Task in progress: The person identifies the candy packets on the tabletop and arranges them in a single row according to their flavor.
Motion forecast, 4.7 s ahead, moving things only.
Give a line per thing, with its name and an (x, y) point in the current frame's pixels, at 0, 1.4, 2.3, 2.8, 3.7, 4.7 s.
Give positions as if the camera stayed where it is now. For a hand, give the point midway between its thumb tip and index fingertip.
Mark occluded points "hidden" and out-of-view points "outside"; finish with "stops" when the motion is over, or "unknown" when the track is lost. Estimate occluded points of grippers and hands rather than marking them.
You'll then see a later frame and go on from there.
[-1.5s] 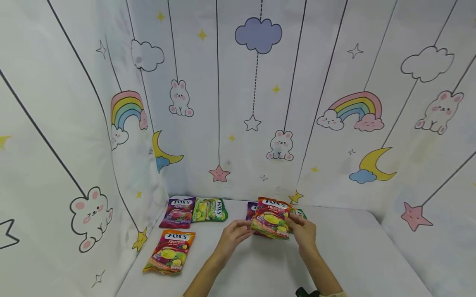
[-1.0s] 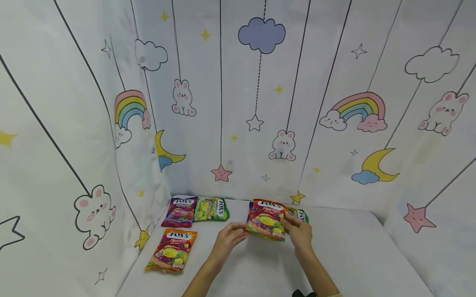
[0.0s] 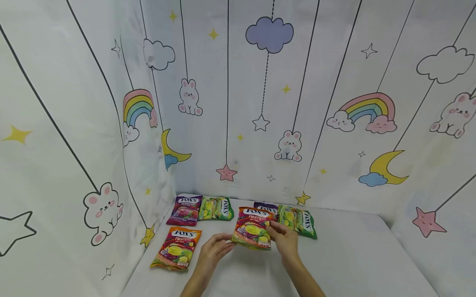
orange Fox's fruits candy packet: (253, 228) (223, 242) (209, 248) (208, 249) (210, 251) (213, 253)
left hand: (228, 237) (201, 254) (190, 261) (189, 263) (191, 267) (190, 268)
right hand: (270, 225) (241, 240) (232, 247) (230, 249) stops

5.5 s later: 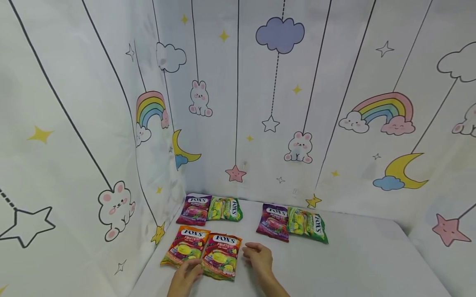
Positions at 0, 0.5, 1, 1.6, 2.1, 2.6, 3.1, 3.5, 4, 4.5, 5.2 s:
left hand: (202, 262) (210, 255) (220, 248) (233, 243) (242, 241) (251, 235) (255, 230) (261, 222) (262, 219) stops
right hand: (247, 248) (253, 244) (259, 242) (267, 240) (278, 237) (287, 236) (293, 237) (291, 238) (292, 237) stops

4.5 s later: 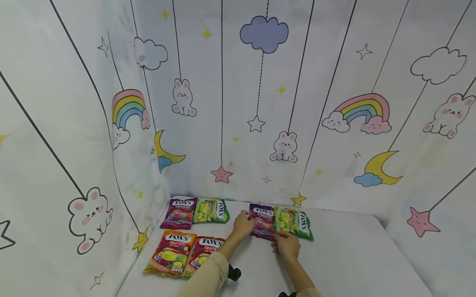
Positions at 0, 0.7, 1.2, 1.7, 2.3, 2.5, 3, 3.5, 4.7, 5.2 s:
left hand: (252, 218) (252, 220) (251, 222) (251, 219) (250, 217) (250, 216) (250, 214) (249, 214) (245, 218) (244, 224)
right hand: (276, 235) (276, 234) (275, 233) (274, 230) (273, 227) (273, 226) (274, 224) (274, 223) (272, 226) (271, 231)

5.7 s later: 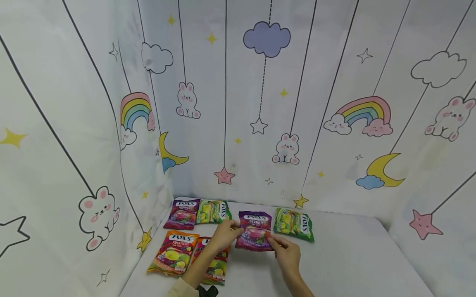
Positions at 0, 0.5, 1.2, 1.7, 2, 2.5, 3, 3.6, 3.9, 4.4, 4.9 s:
purple Fox's berries candy packet: (254, 230) (254, 236) (250, 243) (248, 248) (246, 252) (245, 258) stops
left hand: (244, 230) (243, 236) (239, 242) (237, 247) (236, 252) (235, 259) (236, 260) (236, 262) (236, 263) (235, 263) (234, 259)
right hand: (272, 237) (270, 244) (266, 251) (264, 258) (263, 262) (262, 267) (262, 270) (263, 273) (264, 273) (265, 272) (262, 263)

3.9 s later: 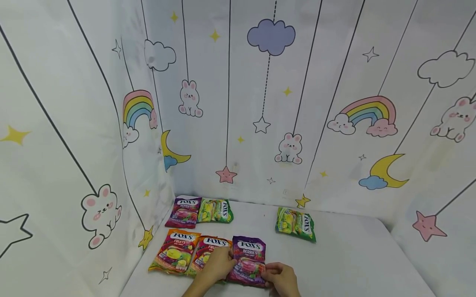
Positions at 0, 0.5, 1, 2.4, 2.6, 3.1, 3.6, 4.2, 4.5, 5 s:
purple Fox's berries candy packet: (248, 261) (246, 262) (245, 260) (245, 242) stops
left hand: (237, 262) (237, 263) (236, 258) (207, 232) (201, 230) (182, 226) (176, 222) (176, 216) stops
right hand: (266, 273) (267, 272) (264, 262) (221, 234) (219, 234) (213, 230) (207, 227) (201, 221) (201, 217) (197, 217)

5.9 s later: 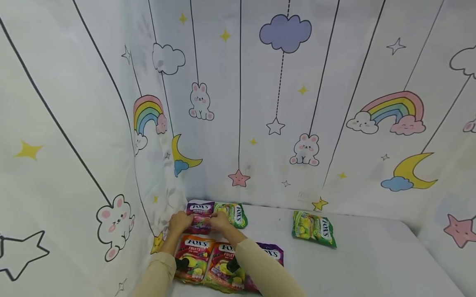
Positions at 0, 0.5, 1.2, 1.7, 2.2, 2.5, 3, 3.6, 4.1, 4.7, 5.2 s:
purple Fox's berries candy packet: (199, 215) (200, 216) (199, 216) (199, 215) (198, 214) (198, 213) (202, 209) (207, 206) (216, 207) (227, 208) (238, 210)
left hand: (189, 218) (187, 216) (187, 216) (187, 215) (186, 213) (187, 213) (190, 208) (196, 203) (204, 203) (217, 203) (228, 204)
right hand: (209, 220) (212, 219) (209, 220) (208, 221) (208, 219) (209, 217) (210, 213) (216, 210) (225, 210) (238, 210) (249, 211)

